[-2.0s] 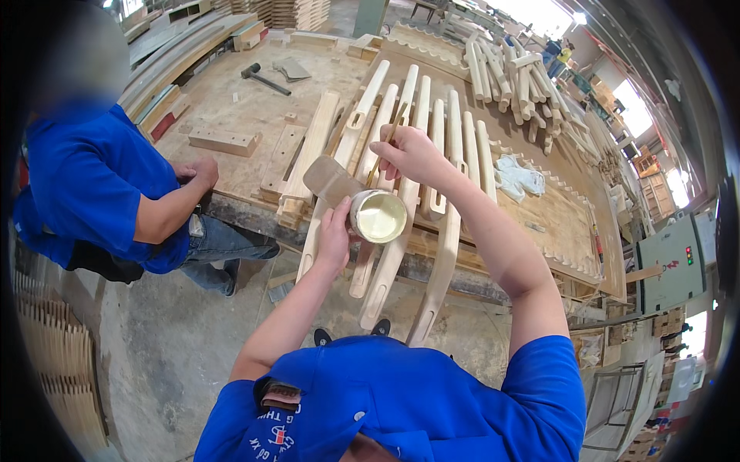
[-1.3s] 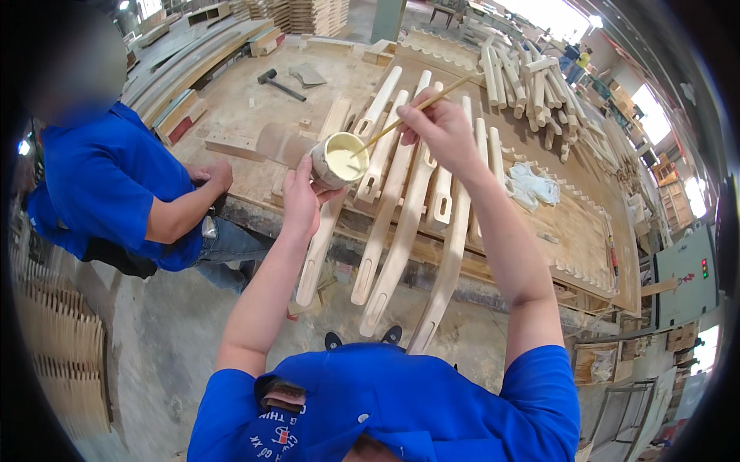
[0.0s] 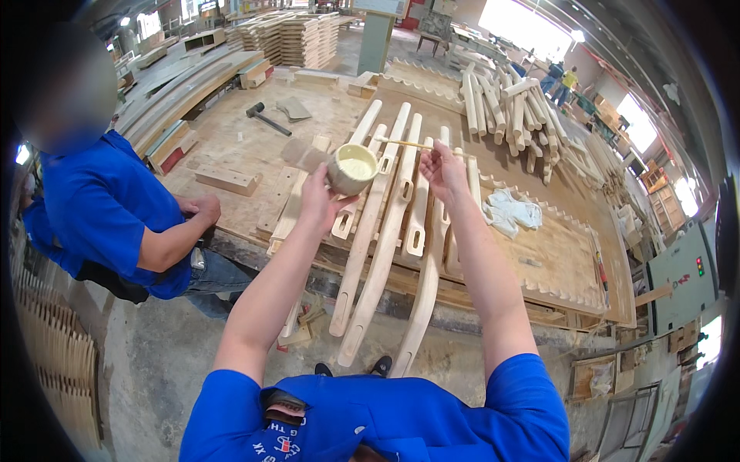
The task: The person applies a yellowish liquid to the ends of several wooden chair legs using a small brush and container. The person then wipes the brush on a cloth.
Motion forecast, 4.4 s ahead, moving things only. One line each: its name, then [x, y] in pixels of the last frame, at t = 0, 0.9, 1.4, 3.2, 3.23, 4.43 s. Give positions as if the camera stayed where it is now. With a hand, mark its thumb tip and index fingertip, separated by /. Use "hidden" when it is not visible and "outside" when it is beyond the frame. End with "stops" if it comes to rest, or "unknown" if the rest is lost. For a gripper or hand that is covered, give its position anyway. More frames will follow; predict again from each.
glue cup with flat handle: [350, 170] [356, 294] [355, 295] [337, 269] [337, 265] [387, 206]
thin wooden glue brush: [423, 147] [397, 133] [390, 141] [429, 203] [425, 208] [443, 203]
left hand: [322, 165]/[333, 165] [328, 271]/[341, 273] [330, 272]/[342, 276] [302, 260]/[313, 264] [302, 257]/[314, 260] [357, 204]/[366, 205]
right hand: [438, 140]/[432, 149] [387, 137]/[397, 141] [380, 134]/[388, 140] [439, 193]/[436, 198] [435, 195]/[432, 200] [461, 197]/[457, 205]

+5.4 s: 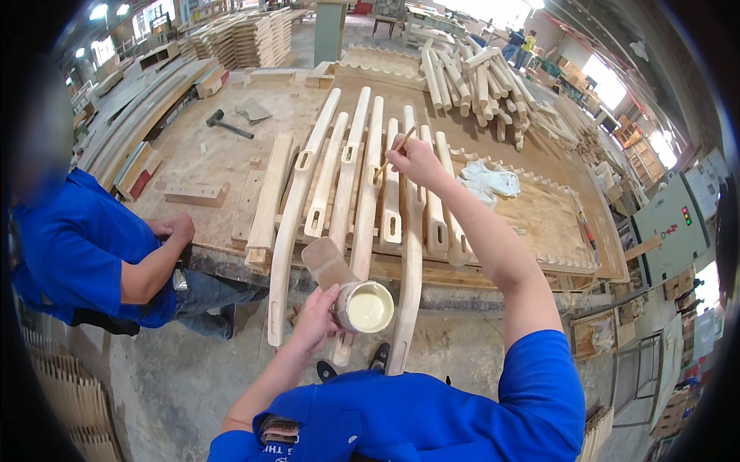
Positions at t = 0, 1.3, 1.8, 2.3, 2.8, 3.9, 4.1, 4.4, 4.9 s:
glue cup with flat handle: [363, 306] [342, 253] [352, 231] [364, 221] [396, 281] [406, 266] [381, 247] [378, 230] [381, 214]
thin wooden glue brush: [395, 151] [417, 141] [423, 216] [419, 211] [438, 185] [424, 189] [461, 177] [449, 202] [449, 208]
left hand: [336, 287]/[346, 282] [307, 249]/[318, 247] [316, 231]/[327, 234] [328, 220]/[338, 222] [367, 257]/[375, 258] [376, 245]/[382, 247] [351, 238]/[359, 238] [341, 223]/[350, 227] [348, 210]/[356, 210]
right hand: [389, 151]/[393, 154] [406, 141]/[410, 146] [433, 203]/[431, 210] [440, 200]/[438, 211] [433, 180]/[439, 189] [419, 193]/[429, 187] [451, 184]/[455, 184] [444, 192]/[447, 202] [469, 198]/[466, 204]

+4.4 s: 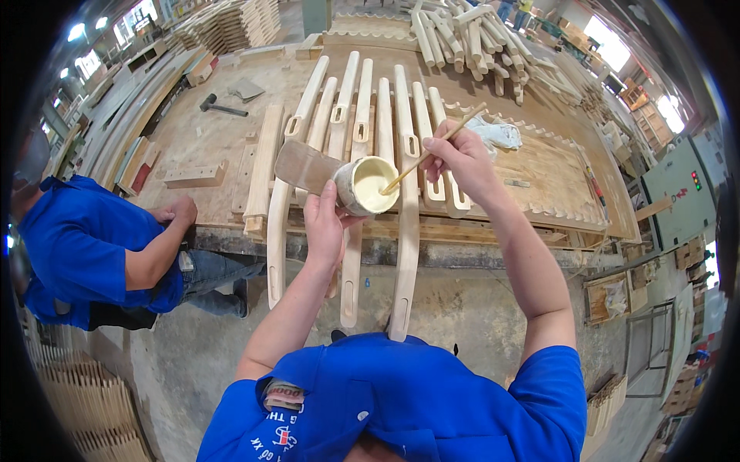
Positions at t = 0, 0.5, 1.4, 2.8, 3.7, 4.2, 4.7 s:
glue cup with flat handle: [367, 186] [369, 169] [410, 248] [402, 241] [388, 185] [402, 213] [428, 253]
thin wooden glue brush: [435, 149] [439, 157] [456, 116] [426, 109] [456, 178] [491, 158] [455, 149]
left hand: [327, 181]/[338, 185] [334, 168]/[344, 168] [380, 230]/[387, 227] [368, 224]/[375, 220] [352, 182]/[362, 182] [370, 202]/[378, 201] [397, 235]/[404, 236]
right hand: [428, 139]/[433, 149] [458, 146]/[456, 152] [456, 104]/[456, 112] [421, 110]/[425, 108] [476, 168]/[473, 175] [501, 146]/[499, 154] [447, 150]/[454, 153]

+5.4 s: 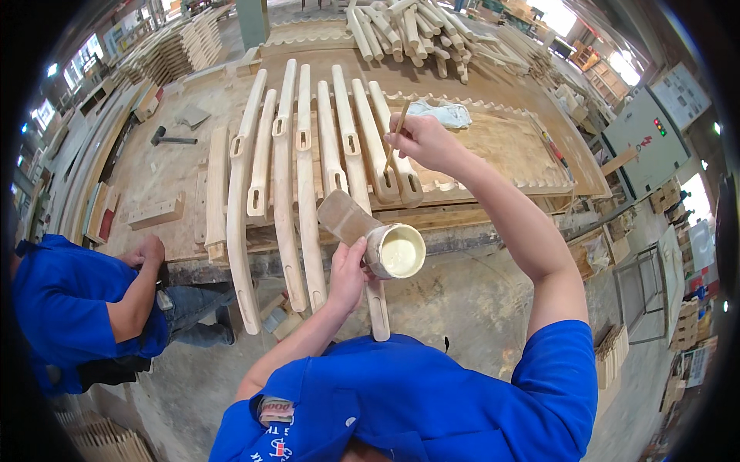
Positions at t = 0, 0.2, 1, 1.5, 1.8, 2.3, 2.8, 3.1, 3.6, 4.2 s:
glue cup with flat handle: [394, 251] [388, 246] [359, 201] [372, 189] [367, 195] [371, 226] [385, 238] [384, 238] [371, 233] [208, 249]
thin wooden glue brush: [395, 139] [403, 141] [417, 177] [425, 183] [459, 172] [440, 149] [429, 144] [427, 141] [432, 150] [247, 226]
left hand: [359, 238]/[367, 236] [352, 237]/[360, 231] [322, 201]/[333, 203] [336, 189]/[343, 190] [334, 194]/[341, 195] [336, 220]/[345, 214] [352, 228]/[358, 223] [350, 228]/[356, 225] [331, 226]/[339, 219] [183, 264]/[192, 255]
right hand: [387, 138]/[401, 144] [392, 146]/[403, 149] [430, 161]/[433, 167] [449, 178]/[448, 184] [476, 158]/[472, 167] [430, 148]/[439, 152] [418, 145]/[432, 149] [417, 145]/[429, 150] [428, 149]/[436, 146] [307, 283]/[233, 195]

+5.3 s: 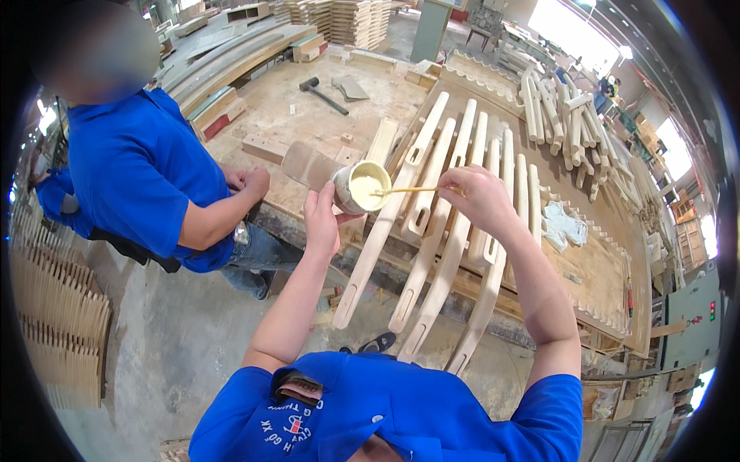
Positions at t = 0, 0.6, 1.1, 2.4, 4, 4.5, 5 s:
glue cup with flat handle: [361, 187] [378, 170] [383, 162] [333, 181] [337, 198] [339, 196] [345, 202]
thin wooden glue brush: [422, 189] [431, 179] [434, 168] [448, 158] [436, 179] [444, 162] [450, 164]
left hand: [330, 182]/[338, 186] [348, 164]/[354, 167] [358, 158]/[363, 159] [309, 184]/[325, 178] [310, 196]/[328, 189] [312, 196]/[330, 188] [317, 201]/[332, 197]
right hand: [444, 191]/[445, 187] [453, 182]/[454, 178] [455, 180]/[452, 182] [463, 162]/[464, 165] [457, 182]/[458, 181] [462, 170]/[462, 171] [465, 175]/[465, 176]

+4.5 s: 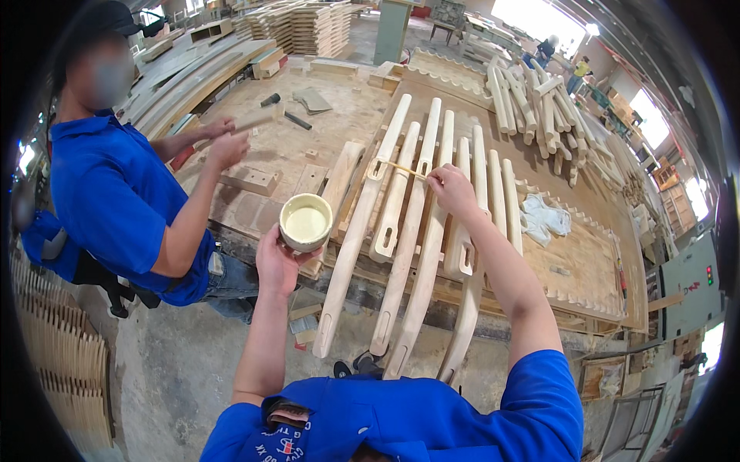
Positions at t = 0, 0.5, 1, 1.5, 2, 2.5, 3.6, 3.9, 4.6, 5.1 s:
glue cup with flat handle: [304, 223] [310, 228] [327, 241] [343, 259] [350, 262] [317, 269] [305, 288] [299, 294] stops
thin wooden glue brush: [412, 172] [417, 174] [386, 225] [399, 271] [432, 250] [423, 243] [412, 262] [413, 255] [416, 252] [410, 270]
left hand: [276, 226]/[295, 216] [281, 232]/[297, 224] [291, 239]/[299, 243] [307, 256]/[313, 259] [315, 257]/[322, 258] [285, 269]/[298, 265] [271, 286]/[291, 273] [262, 291]/[284, 277] stops
right hand: [431, 179]/[432, 179] [435, 184]/[435, 184] [416, 217]/[423, 216] [420, 276]/[423, 273] [452, 264]/[451, 265] [444, 251]/[446, 250] [427, 288]/[425, 275] [428, 278]/[423, 267] [432, 280]/[428, 267] [436, 294]/[428, 281]

